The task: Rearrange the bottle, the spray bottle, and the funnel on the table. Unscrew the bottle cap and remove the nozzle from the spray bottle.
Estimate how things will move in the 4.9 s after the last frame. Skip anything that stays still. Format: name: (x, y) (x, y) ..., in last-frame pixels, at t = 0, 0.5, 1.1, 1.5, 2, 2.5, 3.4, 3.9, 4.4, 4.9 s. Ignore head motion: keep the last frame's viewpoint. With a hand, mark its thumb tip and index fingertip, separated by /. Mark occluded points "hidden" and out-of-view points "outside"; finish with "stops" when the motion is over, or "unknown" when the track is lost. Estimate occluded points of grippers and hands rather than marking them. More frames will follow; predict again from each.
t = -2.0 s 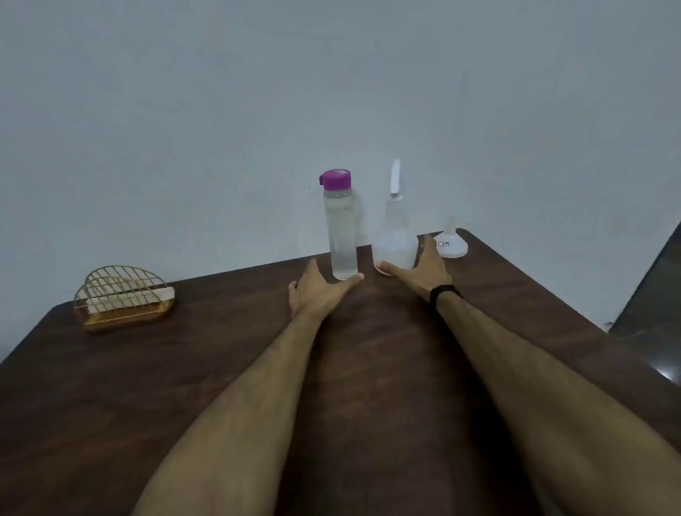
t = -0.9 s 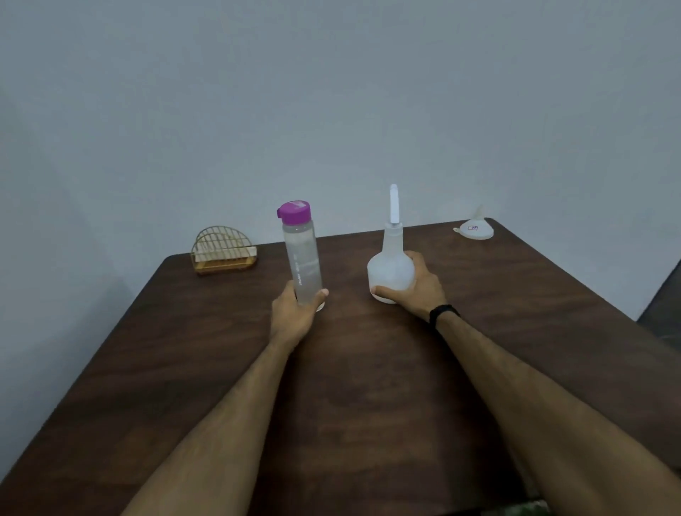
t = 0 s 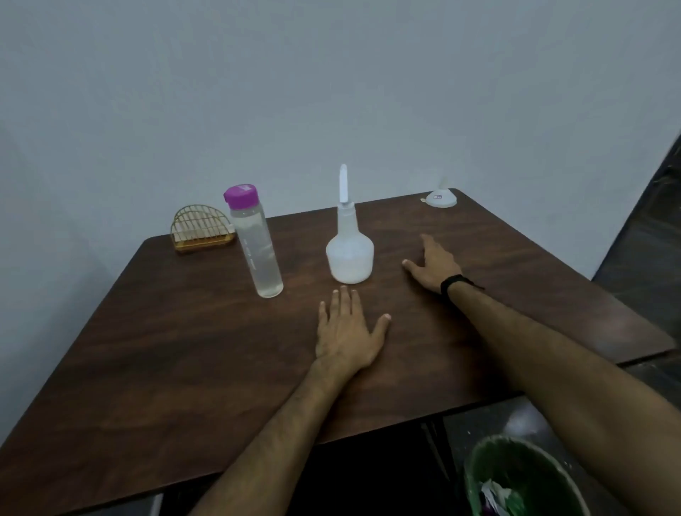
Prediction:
clear water bottle: (259, 252) (259, 252) (259, 252) (259, 252) (259, 252) (259, 252) (258, 250) (263, 246) (270, 247) (269, 241)
purple bottle cap: (242, 196) (242, 196) (242, 196) (242, 196) (242, 196) (242, 196) (242, 194) (252, 192) (262, 192) (242, 191)
white plastic funnel: (441, 197) (441, 197) (441, 197) (438, 203) (425, 241) (423, 257) stops
left hand: (385, 311)/(351, 286) (437, 260)/(411, 239) (431, 246)/(405, 228) (431, 246)/(404, 229) (415, 269)/(394, 251) (391, 312)/(382, 290) (254, 195)/(235, 175) (263, 196)/(254, 172) (272, 196)/(266, 184) (253, 196)/(238, 174)
right hand: (403, 260)/(423, 236) (432, 241)/(453, 224) (422, 206)/(434, 183) (428, 212)/(431, 202) (417, 251)/(434, 220) (408, 263)/(437, 231) (246, 278)/(268, 240) (253, 275)/(266, 241) (258, 272)/(269, 240) (264, 270)/(277, 236)

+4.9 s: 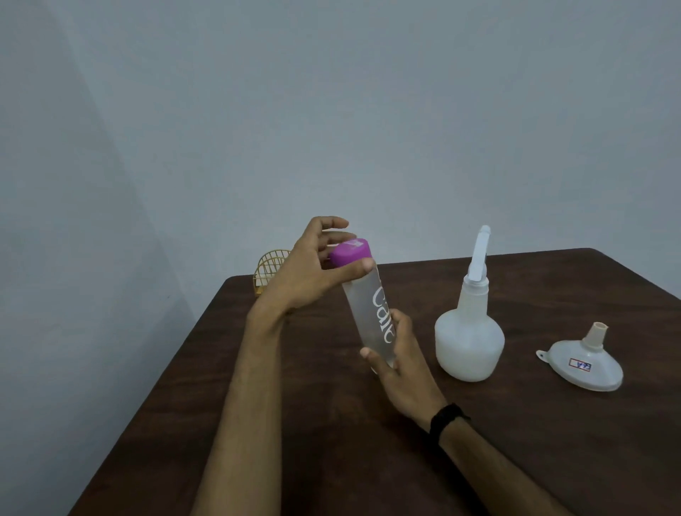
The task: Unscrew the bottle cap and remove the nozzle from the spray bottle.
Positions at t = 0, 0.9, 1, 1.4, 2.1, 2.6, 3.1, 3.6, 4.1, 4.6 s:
purple bottle cap: (351, 252) (371, 256) (372, 256) (371, 254) (373, 255) (377, 253) (370, 249) (329, 226) (274, 368) (279, 394)
left hand: (369, 264)/(348, 231) (392, 279)/(365, 228) (393, 289)/(377, 235) (389, 266)/(363, 217) (369, 285)/(370, 234) (412, 264)/(383, 219) (391, 262)/(359, 219) (361, 214)/(336, 209) (294, 356)/(275, 346) (310, 379)/(271, 345)
right hand: (362, 349)/(382, 307) (357, 351)/(376, 305) (356, 352)/(375, 306) (356, 352)/(373, 307) (356, 352)/(372, 306) (354, 350)/(374, 308) (354, 349)/(373, 306) (355, 351)/(372, 308) (355, 355)/(372, 311) (358, 359)/(375, 322)

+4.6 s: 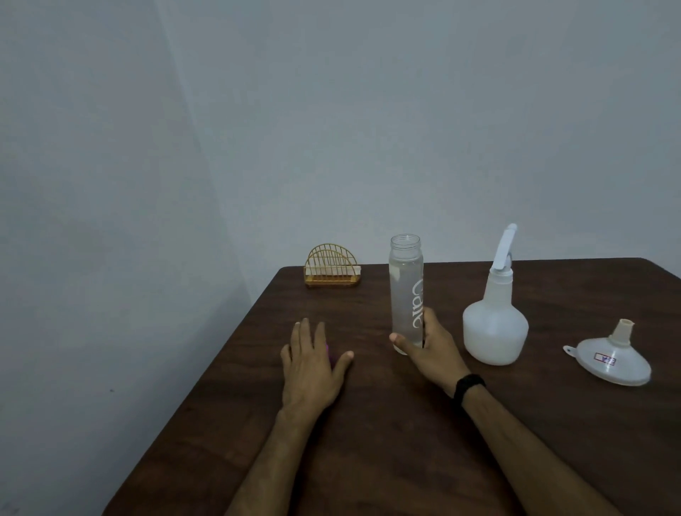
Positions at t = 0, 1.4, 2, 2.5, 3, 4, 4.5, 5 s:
white spray nozzle with tube: (504, 250) (502, 252) (501, 254) (502, 255) (502, 255) (502, 253) (494, 248) (512, 182)
left hand: (349, 348)/(319, 319) (516, 265)/(511, 257) (511, 279)/(489, 284) (515, 285)/(504, 276) (521, 282)/(497, 273) (499, 279)/(499, 276) (518, 273)/(494, 272) (529, 211)/(518, 209)
right hand: (392, 335)/(409, 306) (479, 330)/(501, 294) (474, 338)/(502, 298) stops

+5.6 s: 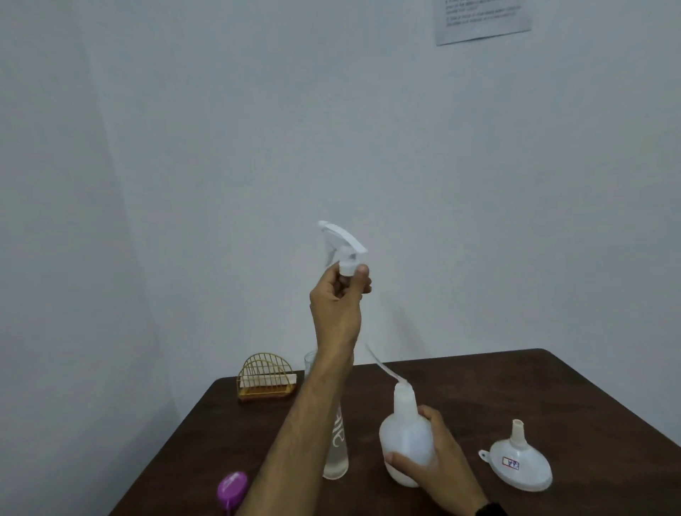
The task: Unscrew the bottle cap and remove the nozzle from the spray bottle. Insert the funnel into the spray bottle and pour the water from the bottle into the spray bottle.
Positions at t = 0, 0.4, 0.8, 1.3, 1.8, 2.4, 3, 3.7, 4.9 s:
white spray bottle body: (406, 439) (406, 442) (397, 445) (385, 454) (397, 442) (400, 436) (401, 435) (403, 438) (408, 428)
white spray nozzle with tube: (343, 246) (259, 278) (210, 408) (229, 480) (233, 474) (283, 480) (268, 474) (272, 481) (272, 481)
white plastic funnel: (518, 462) (518, 462) (518, 462) (518, 462) (518, 462) (518, 462) (518, 462) (518, 462) (463, 388)
left hand: (363, 266)/(361, 265) (277, 295)/(281, 303) (222, 415)/(225, 426) (234, 496)/(218, 481) (232, 496)/(217, 465) (276, 497)/(271, 486) (262, 499)/(257, 462) (372, 458)/(351, 431) (427, 438)/(392, 403)
right hand: (384, 457)/(414, 406) (388, 462)/(414, 410) (382, 471)/(407, 414) (371, 480)/(402, 417) (389, 469)/(418, 418) (393, 467)/(423, 421) (398, 465)/(430, 421) (495, 419)/(542, 410) (473, 413)/(460, 413)

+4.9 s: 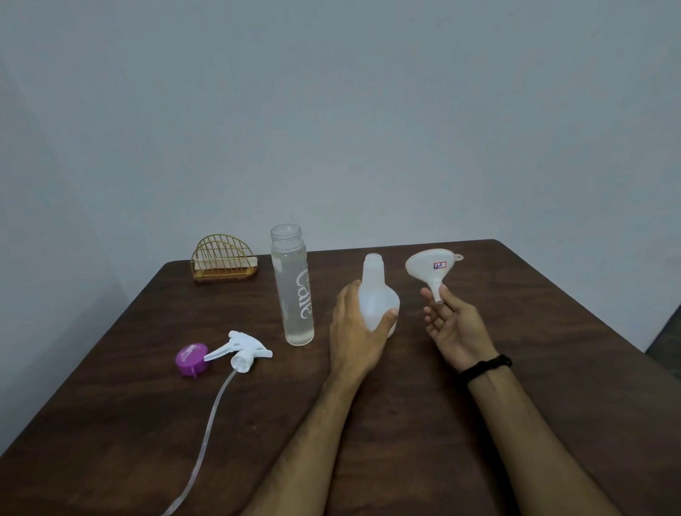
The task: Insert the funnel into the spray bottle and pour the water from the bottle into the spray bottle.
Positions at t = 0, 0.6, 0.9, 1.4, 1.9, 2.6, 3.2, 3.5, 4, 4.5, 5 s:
clear water bottle: (293, 287) (293, 287) (293, 287) (293, 287) (293, 287) (293, 287) (322, 290) (380, 294) (443, 302) (445, 304) (453, 283)
white spray bottle body: (378, 301) (377, 302) (377, 301) (378, 306) (365, 321) (276, 353) (275, 353) (322, 350) (366, 347) (381, 335) (388, 332)
white plastic funnel: (432, 267) (399, 217) (384, 225) (371, 243) (362, 256) (261, 285) (261, 284) (310, 277) (362, 273) (380, 261) (390, 259)
left hand: (394, 309)/(362, 281) (395, 309)/(362, 280) (396, 308)/(360, 279) (398, 317)/(362, 282) (380, 312)/(366, 298) (302, 333)/(262, 312) (287, 310)/(263, 297) (330, 306)/(312, 288) (378, 292)/(356, 272) (387, 282)/(386, 283) (390, 282)/(392, 282)
right hand: (437, 288)/(424, 289) (380, 243)/(376, 238) (372, 251)/(369, 249) (365, 266)/(372, 251) (361, 292)/(365, 272) (293, 325)/(321, 296) (295, 314)/(315, 281) (352, 319)/(372, 287) (409, 323)/(431, 295) (414, 299)/(437, 268) (421, 282)/(441, 245)

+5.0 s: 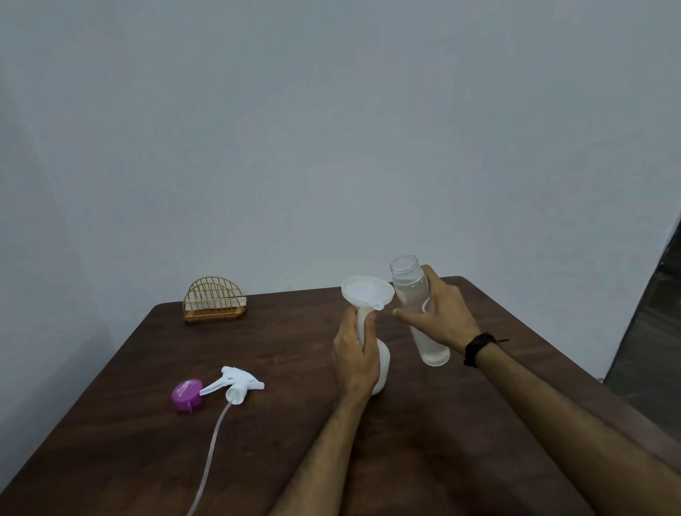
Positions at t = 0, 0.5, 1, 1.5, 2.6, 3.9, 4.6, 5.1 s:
clear water bottle: (419, 312) (421, 292) (418, 286) (419, 280) (418, 281) (418, 279) stops
right hand: (394, 312)/(408, 281) (409, 301)/(407, 267) (414, 294)/(405, 264) (421, 290)/(407, 261) (420, 290)/(405, 265) (425, 287)/(403, 261) (424, 284)/(401, 257) (427, 282)/(404, 258)

